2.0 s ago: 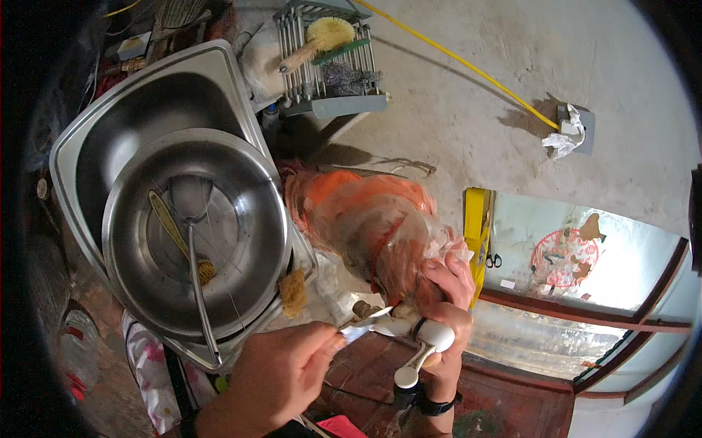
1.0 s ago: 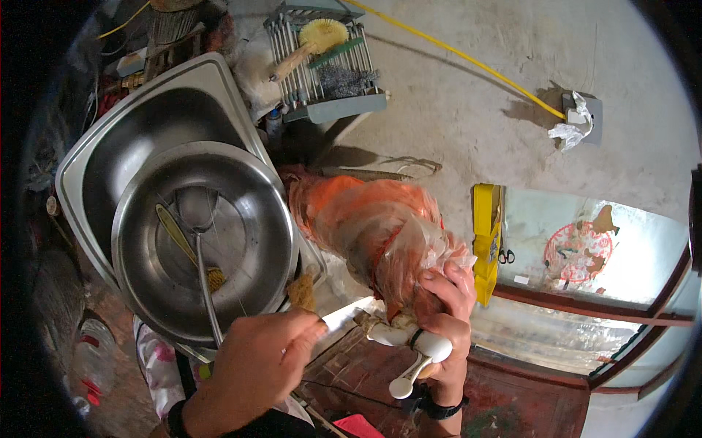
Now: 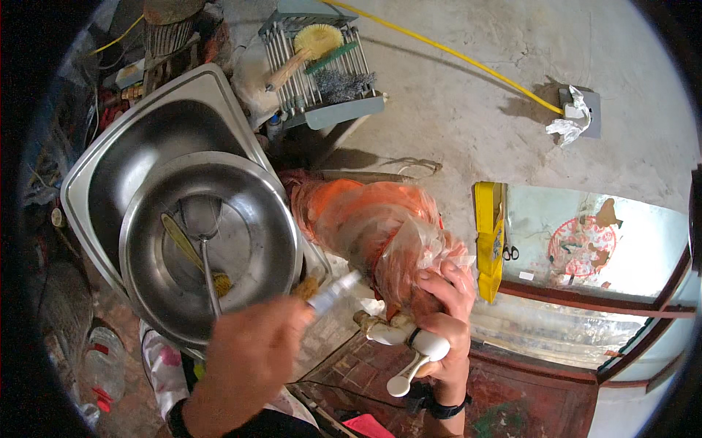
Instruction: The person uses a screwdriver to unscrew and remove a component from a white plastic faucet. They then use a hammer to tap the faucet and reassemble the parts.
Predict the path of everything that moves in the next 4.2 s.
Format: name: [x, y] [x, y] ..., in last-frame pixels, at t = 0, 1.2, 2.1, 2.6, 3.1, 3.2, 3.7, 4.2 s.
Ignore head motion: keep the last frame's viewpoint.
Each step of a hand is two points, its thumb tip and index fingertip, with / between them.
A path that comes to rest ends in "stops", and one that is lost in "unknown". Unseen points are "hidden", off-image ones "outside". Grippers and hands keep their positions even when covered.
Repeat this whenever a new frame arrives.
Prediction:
small knife with black and green handle: [308, 308] [319, 318] [332, 326] [340, 330] [346, 365] [351, 362] [350, 363] [345, 371]
left hand: [309, 320]/[309, 325] [320, 326]/[318, 321] [339, 340]/[332, 347] [337, 340]/[330, 333] [356, 355]/[367, 355] [359, 352]/[369, 355] [360, 344]/[362, 358] [358, 360]/[360, 371]
right hand: [400, 377]/[419, 320] [399, 372]/[416, 315] [396, 357]/[412, 300] [391, 349]/[409, 298] [396, 349]/[416, 297] [398, 351]/[416, 297] [394, 354]/[410, 299] unknown

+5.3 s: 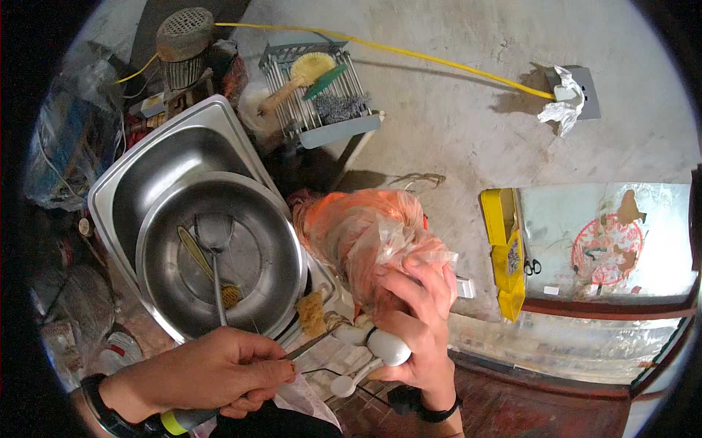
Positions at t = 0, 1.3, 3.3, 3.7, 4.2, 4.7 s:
small knife with black and green handle: [269, 367] [260, 308] [268, 296] [262, 304] [259, 292] [263, 291]
left hand: [289, 371]/[290, 390] [265, 329]/[255, 314] [256, 315]/[256, 309] [239, 310]/[243, 305] [247, 314]/[251, 304] [258, 319]/[261, 313]
right hand: [353, 373]/[375, 317] [349, 384]/[374, 330] [352, 351]/[368, 339] [353, 352]/[368, 339] [346, 360]/[365, 335] [357, 344]/[365, 331]

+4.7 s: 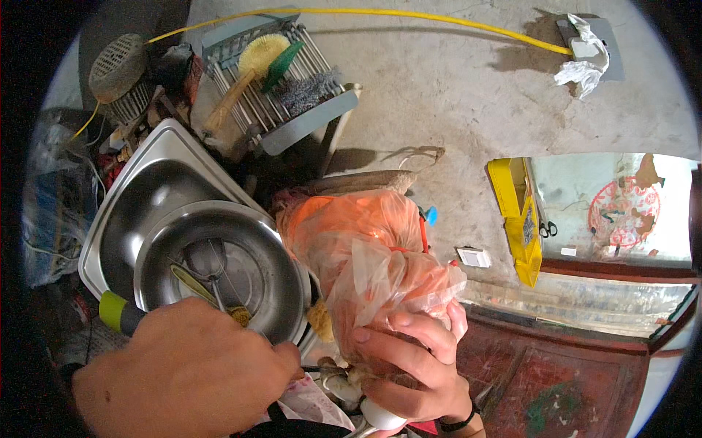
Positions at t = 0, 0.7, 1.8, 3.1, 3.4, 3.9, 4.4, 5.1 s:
small knife with black and green handle: [258, 358] [244, 367] [243, 377] [300, 392] [328, 393] [349, 378] [354, 368] [337, 352]
left hand: [259, 393]/[262, 377] [269, 387]/[251, 373] [257, 379]/[248, 374] [307, 388]/[291, 391] [332, 395]/[320, 396] [348, 378]/[360, 388] [355, 371]/[370, 381] [337, 354]/[351, 368]
right hand: [366, 384]/[370, 382] [363, 383]/[370, 385] [363, 389]/[366, 389] [370, 432]/[390, 382] [381, 435]/[404, 374] [391, 420]/[412, 340] [402, 409]/[418, 330] [402, 402]/[417, 327]

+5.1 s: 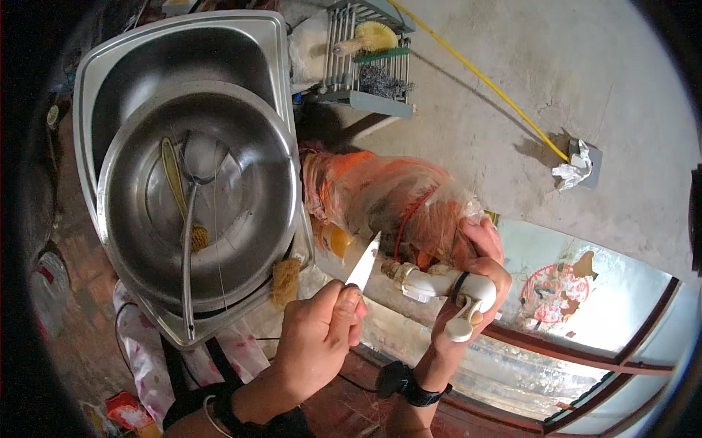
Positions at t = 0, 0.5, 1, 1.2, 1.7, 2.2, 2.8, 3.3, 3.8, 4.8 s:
small knife with black and green handle: [348, 293] [328, 291] [362, 320] [361, 324] [340, 319] [360, 323] [355, 319] [361, 324] [359, 319] [346, 313]
left hand: [351, 294]/[352, 317] [337, 280]/[343, 301] [367, 320]/[369, 336] [366, 323]/[368, 338] [347, 307]/[353, 328] [367, 324]/[369, 336] [367, 325]/[363, 333] [369, 328]/[374, 340] [368, 322]/[369, 337] [348, 313]/[350, 332]
right hand: [470, 310]/[467, 262] [480, 303]/[475, 255] [478, 286]/[478, 259] [477, 290]/[478, 259] [474, 309]/[473, 259] [482, 310]/[476, 256] [480, 302]/[475, 259] [482, 305]/[474, 255] [480, 302]/[476, 251] [464, 312]/[466, 258]

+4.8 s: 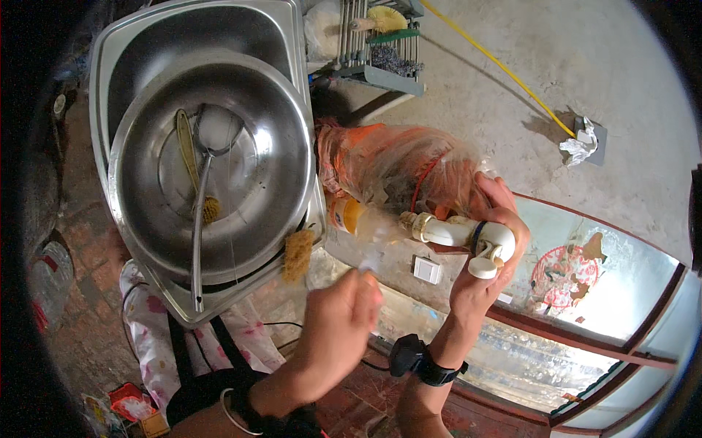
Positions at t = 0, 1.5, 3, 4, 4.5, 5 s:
small knife with black and green handle: [364, 276] [362, 373] [264, 249] [279, 267] [299, 273] [274, 244]
left hand: [366, 275]/[368, 297] [382, 375]/[367, 368] [483, 229]/[473, 138] [495, 226]/[488, 142] [501, 228]/[495, 133] [499, 228]/[495, 127]
right hand: [490, 257]/[486, 211] [347, 393]/[353, 342] [260, 259]/[258, 254] [275, 304]/[274, 266] [292, 317]/[287, 297] [267, 268]/[260, 258]

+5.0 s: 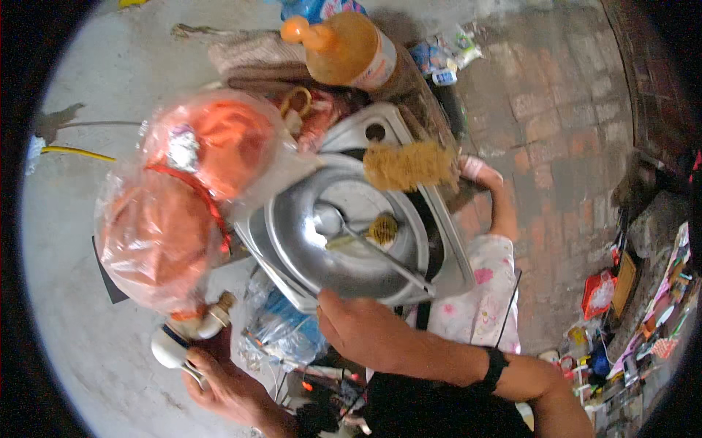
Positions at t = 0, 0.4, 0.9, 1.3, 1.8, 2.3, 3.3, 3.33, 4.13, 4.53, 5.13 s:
small knife with black and green handle: [316, 303] [296, 331] [296, 327] [318, 309] [285, 318] [314, 316] [292, 323] [291, 323] [281, 308] [295, 294] [222, 303]
left hand: [187, 354]/[179, 330] [193, 356]/[181, 331] [195, 359]/[187, 334] [190, 357]/[183, 337] [198, 360]/[187, 341] [195, 358]/[193, 333] [192, 353]/[188, 331] [193, 353]/[188, 330] [198, 347]/[192, 324] [196, 345]/[192, 332] [200, 344]/[199, 325]
right hand: [323, 321]/[331, 308] [316, 348]/[323, 335] [322, 342]/[327, 327] [336, 329]/[345, 310] [314, 341]/[320, 326] [329, 340]/[336, 321] [305, 341]/[313, 325] [305, 337]/[312, 322] [322, 326]/[319, 309] [321, 322]/[335, 306] [271, 333]/[279, 317]

